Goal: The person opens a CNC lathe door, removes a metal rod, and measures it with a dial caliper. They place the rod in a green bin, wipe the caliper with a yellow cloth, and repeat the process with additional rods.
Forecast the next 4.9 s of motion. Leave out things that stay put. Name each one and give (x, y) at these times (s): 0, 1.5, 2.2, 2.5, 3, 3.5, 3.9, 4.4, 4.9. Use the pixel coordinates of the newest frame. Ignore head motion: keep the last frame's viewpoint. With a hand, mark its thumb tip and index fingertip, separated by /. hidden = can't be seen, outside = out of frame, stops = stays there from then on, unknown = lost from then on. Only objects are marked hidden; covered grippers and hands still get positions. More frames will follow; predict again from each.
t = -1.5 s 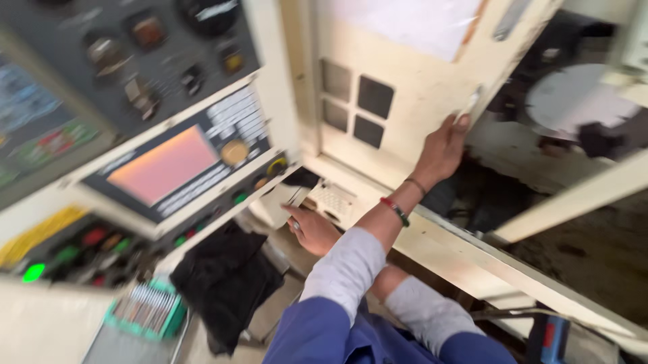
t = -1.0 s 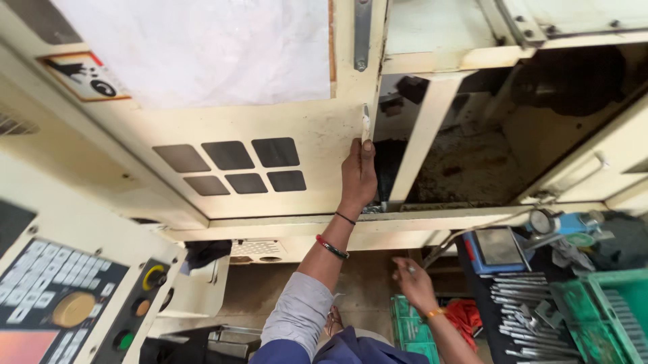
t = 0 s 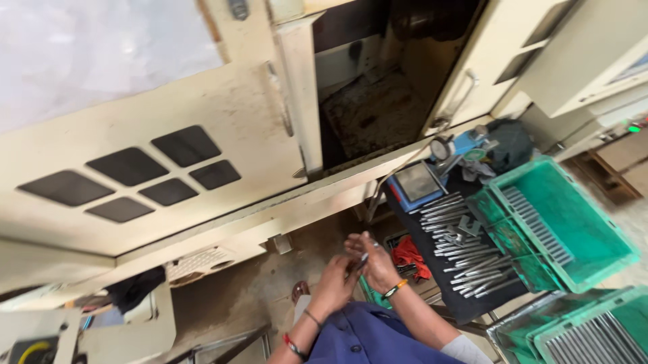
shiny metal rod: (366, 256) (340, 256) (350, 257) (349, 257) (340, 226) (321, 237) (342, 241) (348, 244) (349, 251)
dark U-shaped snap gauge: (469, 224) (460, 236) (460, 230) (460, 228) (366, 237) (344, 243) (349, 245) (349, 245) (341, 254)
silver U-shaped snap gauge: hidden hidden hidden hidden (374, 245) (359, 256) (358, 251) (359, 252) hidden
left hand: (356, 269)/(356, 259) (346, 264)/(337, 270) (357, 266)/(349, 269) (356, 266)/(347, 268) (362, 243)/(346, 239) (343, 247)/(330, 245) (338, 253)/(337, 239) (340, 256)/(338, 242) (343, 261)/(338, 252)
right hand: (367, 234)/(350, 238) (457, 224)/(476, 227) (447, 250)/(457, 237) (444, 234)/(457, 227) (362, 256)/(373, 239) (360, 236)/(350, 243) (362, 226)/(357, 240) (361, 229)/(354, 240) (348, 236)/(349, 250)

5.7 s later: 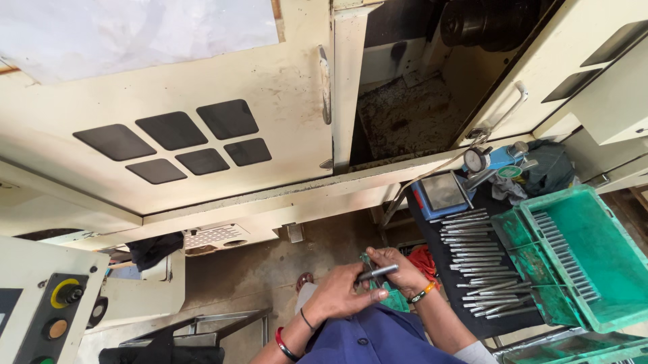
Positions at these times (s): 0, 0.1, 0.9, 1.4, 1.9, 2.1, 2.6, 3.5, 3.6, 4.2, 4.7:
shiny metal rod: (374, 273) (374, 280) (366, 282) (360, 250) (312, 230) (315, 235) (366, 233) (360, 254) (363, 255) (391, 284) (393, 260)
dark U-shaped snap gauge: (370, 266) (370, 270) (379, 241) (386, 221) (386, 240) hidden hidden hidden hidden hidden hidden
silver U-shaped snap gauge: hidden hidden hidden (376, 233) (356, 230) (355, 223) (376, 234) (360, 255) (361, 257) (398, 285) (480, 262)
left hand: (383, 295)/(365, 283) (386, 296)/(365, 288) (372, 280)/(361, 288) (360, 255)/(359, 242) (344, 232)/(328, 244) (346, 232)/(331, 243) (358, 244)/(358, 229) (355, 261)/(354, 254) (355, 266)/(354, 258) (403, 296)/(390, 293) (403, 277)/(378, 276)
right hand: (368, 249)/(365, 270) (365, 254)/(363, 274) (366, 242)/(364, 251) (401, 203)/(380, 224) (388, 220)/(380, 219) (367, 228)/(356, 228) (387, 210)/(381, 233) (359, 229)/(348, 256) (357, 230)/(352, 257) (403, 264)/(390, 267) (490, 251)/(480, 260)

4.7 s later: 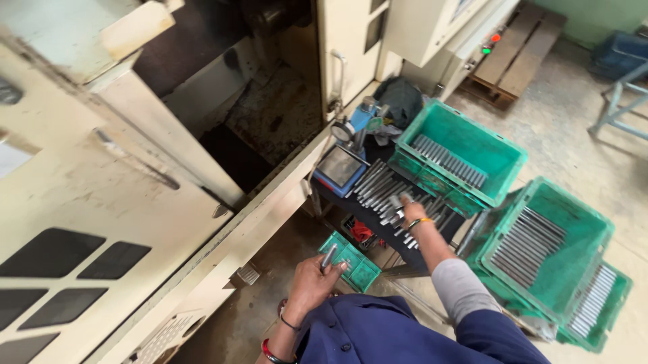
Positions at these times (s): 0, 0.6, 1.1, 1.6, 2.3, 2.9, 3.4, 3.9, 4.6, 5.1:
shiny metal rod: (328, 258) (340, 217) (343, 171) (339, 168) (340, 166) (343, 162) (344, 160) (345, 160) (362, 169) (463, 150)
left hand: (344, 266)/(324, 281) (341, 233)/(339, 222) (336, 177)/(338, 176) (337, 175)/(337, 173) (338, 173)/(339, 172) (340, 168)/(342, 167) (342, 168)/(342, 168) (342, 167)/(342, 164) (359, 178)/(359, 176) (442, 158)/(442, 161)
right hand: (399, 190)/(398, 201) (348, 214)/(348, 212) (336, 173)/(336, 169) (335, 171)/(336, 164) (337, 170)/(339, 164) (339, 165)/(341, 161) (341, 163)/(343, 157) (341, 162)/(343, 156) (359, 174)/(360, 167) (448, 150)/(449, 150)

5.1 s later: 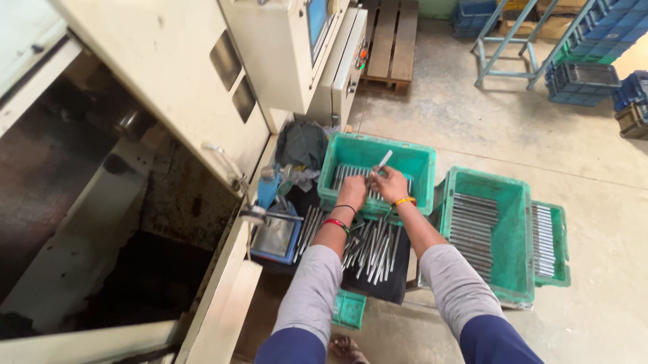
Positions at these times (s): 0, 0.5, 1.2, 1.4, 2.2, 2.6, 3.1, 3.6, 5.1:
shiny metal rod: hidden hidden hidden hidden hidden hidden (302, 301) outside outside
left hand: (367, 180)/(368, 181) (366, 185)/(368, 186) (353, 198)/(359, 188) (337, 220)/(340, 211) outside outside (98, 347)/(42, 362) (127, 331)/(74, 342) (146, 324)/(97, 327)
right hand: (368, 171)/(370, 169) (369, 200)/(368, 197) (375, 199)/(373, 191) (373, 213)/(372, 192) (310, 221)/(313, 229) (309, 211)/(316, 211) (277, 284)/(290, 289) outside outside

